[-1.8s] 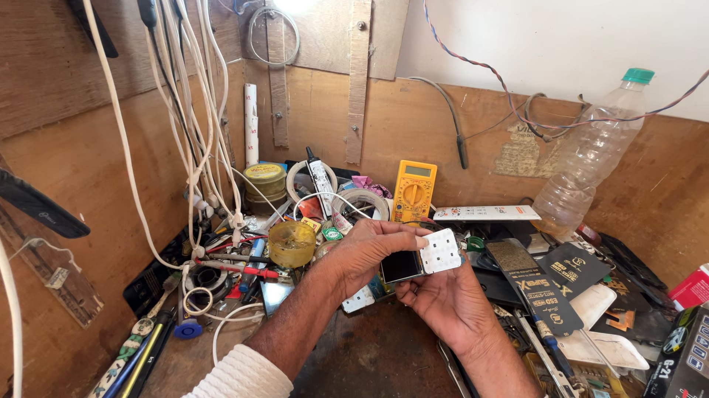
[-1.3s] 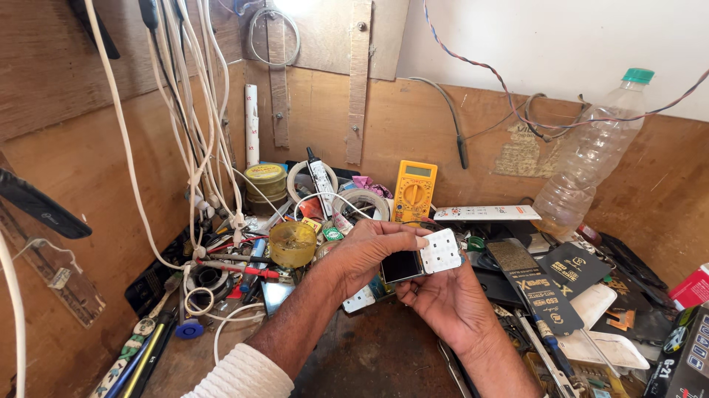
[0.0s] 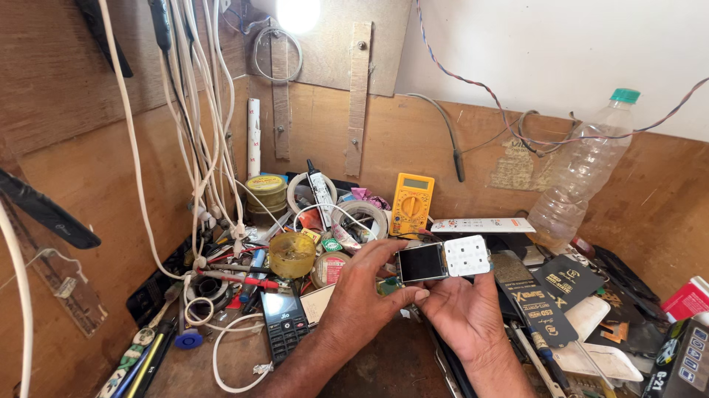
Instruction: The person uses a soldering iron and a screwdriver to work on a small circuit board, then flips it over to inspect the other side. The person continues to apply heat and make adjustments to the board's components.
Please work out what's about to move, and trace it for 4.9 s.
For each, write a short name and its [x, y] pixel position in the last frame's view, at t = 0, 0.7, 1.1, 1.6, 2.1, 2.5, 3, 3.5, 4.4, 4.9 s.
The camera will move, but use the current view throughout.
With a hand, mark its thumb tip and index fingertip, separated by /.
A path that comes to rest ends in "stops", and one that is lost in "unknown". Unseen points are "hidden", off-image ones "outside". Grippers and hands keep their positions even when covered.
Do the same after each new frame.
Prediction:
phone circuit board with screen and white keypad: [445, 260] [447, 261] [438, 260] [429, 262] [423, 266] stops
left hand: [422, 296]/[404, 244] [419, 292]/[406, 245] [408, 284]/[403, 228] [397, 288]/[392, 224] [390, 295]/[382, 234] [388, 297]/[377, 238] [391, 296]/[379, 236] [386, 297]/[375, 238] [388, 299]/[376, 240] [389, 295]/[368, 236]
right hand: [477, 246]/[434, 235] [481, 247]/[437, 235] [474, 252]/[434, 236] [469, 252]/[433, 242] [459, 252]/[432, 241] stops

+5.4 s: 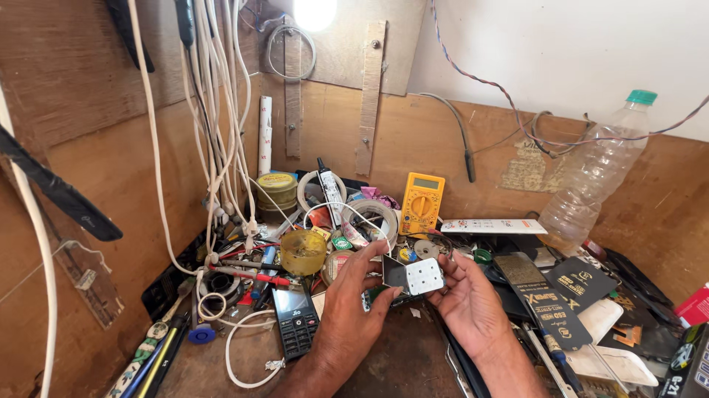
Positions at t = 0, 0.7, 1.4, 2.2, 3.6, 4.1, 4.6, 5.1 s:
phone circuit board with screen and white keypad: [411, 276] [415, 281] [424, 261] [337, 270] [391, 332] stops
small circuit board with white label: hidden hidden [412, 296] [412, 296] [439, 291] stops
left hand: [394, 291]/[381, 241] [409, 309]/[399, 240] [379, 287]/[364, 273] [322, 258]/[336, 258] [384, 357]/[369, 293] [386, 361]/[371, 288] [383, 364]/[373, 294] [384, 362]/[374, 294]
right hand: [460, 255]/[446, 258] [432, 274]/[430, 268] [458, 269]/[460, 259] [415, 281]/[419, 270] [417, 296]/[424, 282] [403, 340]/[409, 330] [407, 331]/[414, 329] [405, 327]/[411, 323]

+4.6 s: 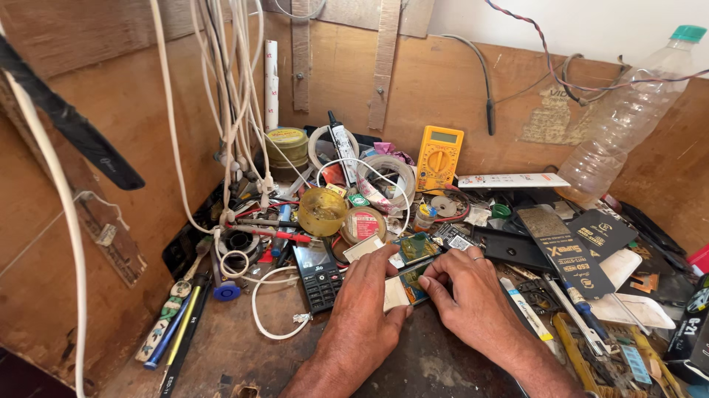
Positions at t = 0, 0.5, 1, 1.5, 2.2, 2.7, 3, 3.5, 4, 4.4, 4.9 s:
dark blue precision screwdriver: [577, 301] [577, 301] hidden hidden [546, 261] [393, 272] [324, 268] [394, 263] [523, 231] [527, 213] [444, 231]
small flux jar: [424, 218] [424, 218] [424, 218] [424, 218] [424, 218] [424, 218] [424, 218] [424, 218] [424, 218] [422, 211] [398, 234]
left hand: [404, 314]/[392, 247] [405, 312]/[393, 247] [406, 306]/[391, 241] [412, 292]/[390, 250] [291, 244]/[264, 202] [259, 263]/[231, 229] [252, 252]/[219, 212] [273, 264]/[251, 218] [428, 229]/[422, 201] [433, 218]/[416, 200] [398, 253]/[396, 202]
right hand: [425, 283]/[431, 281] [423, 280]/[428, 276] [494, 258]/[499, 256] [566, 298]/[583, 300] [533, 261]/[535, 250] [372, 269]/[379, 249] [315, 268]/[323, 247] [384, 258]/[391, 245] [506, 228]/[516, 222] [543, 220]/[530, 210] [412, 237]/[424, 231]

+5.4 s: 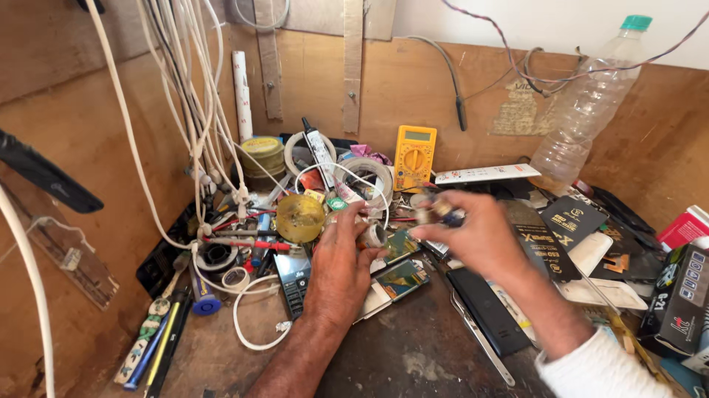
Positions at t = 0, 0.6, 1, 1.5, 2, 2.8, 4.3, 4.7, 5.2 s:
dark blue precision screwdriver: [445, 212] [451, 244] [443, 251] [441, 263] [441, 264] [519, 302] [447, 335] [444, 325] [445, 326]
small flux jar: [373, 235] [378, 236] [376, 237] [380, 238] [381, 238] hidden [404, 219] stops
left hand: [374, 250]/[362, 203] [379, 248]/[377, 217] [369, 250]/[371, 214] [367, 249]/[376, 218] [361, 251]/[373, 219] [401, 216]/[401, 203] [389, 308]/[365, 258] stops
right hand: [414, 236]/[425, 212] [442, 244]/[442, 225] [429, 253]/[427, 233] [424, 263]/[425, 249] [447, 258]/[440, 264] [540, 292]/[517, 296] [440, 337]/[435, 312] [436, 329]/[436, 309] [437, 329]/[436, 309]

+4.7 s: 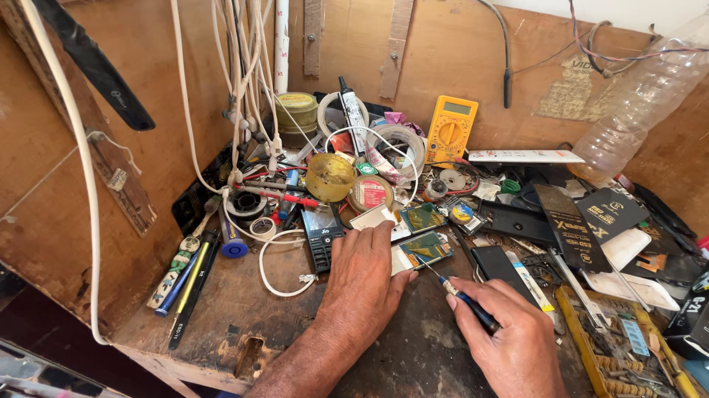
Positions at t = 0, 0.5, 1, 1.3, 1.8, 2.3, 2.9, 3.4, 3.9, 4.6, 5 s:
right hand: [454, 302]/[456, 283] [455, 302]/[457, 284] [455, 302]/[457, 283] [458, 301]/[460, 284] [459, 306]/[460, 286] [459, 324]/[452, 298] [461, 316]/[462, 296] [459, 313]/[462, 293] stops

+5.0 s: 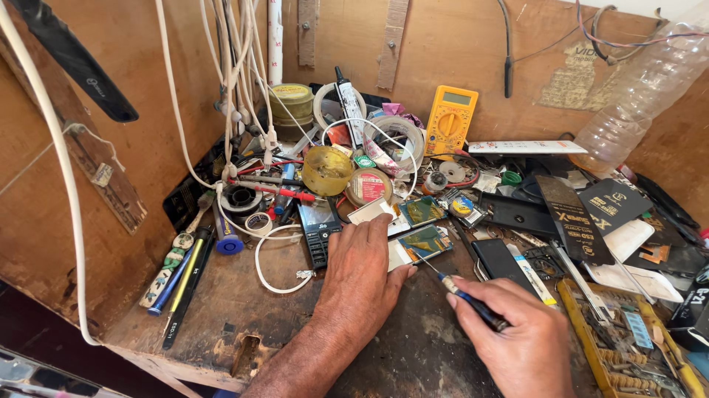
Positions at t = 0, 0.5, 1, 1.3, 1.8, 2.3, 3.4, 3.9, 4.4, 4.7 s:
phone circuit board with screen and white keypad: [412, 247] [413, 248] [412, 246] [412, 247] [409, 250] [409, 251] [407, 249] [401, 237] stops
dark blue precision screwdriver: [464, 296] [467, 305] [465, 303] [466, 313] [531, 275] [526, 225] [502, 233] stops
purple soldering iron: hidden hidden hidden hidden hidden hidden outside outside [688, 288] [514, 275]
left hand: [408, 272]/[387, 217] [408, 271]/[385, 214] [407, 271]/[386, 214] [408, 272]/[385, 215] [404, 272]/[385, 212] [402, 275]/[382, 209] [399, 271]/[386, 208] [390, 258]/[379, 205] stops
right hand: [458, 303]/[462, 284] [462, 313]/[463, 289] [460, 312]/[459, 288] [460, 317]/[459, 293] [536, 284]/[553, 260] [526, 233]/[538, 231] outside outside [648, 287]/[652, 276] [499, 262]/[492, 248]

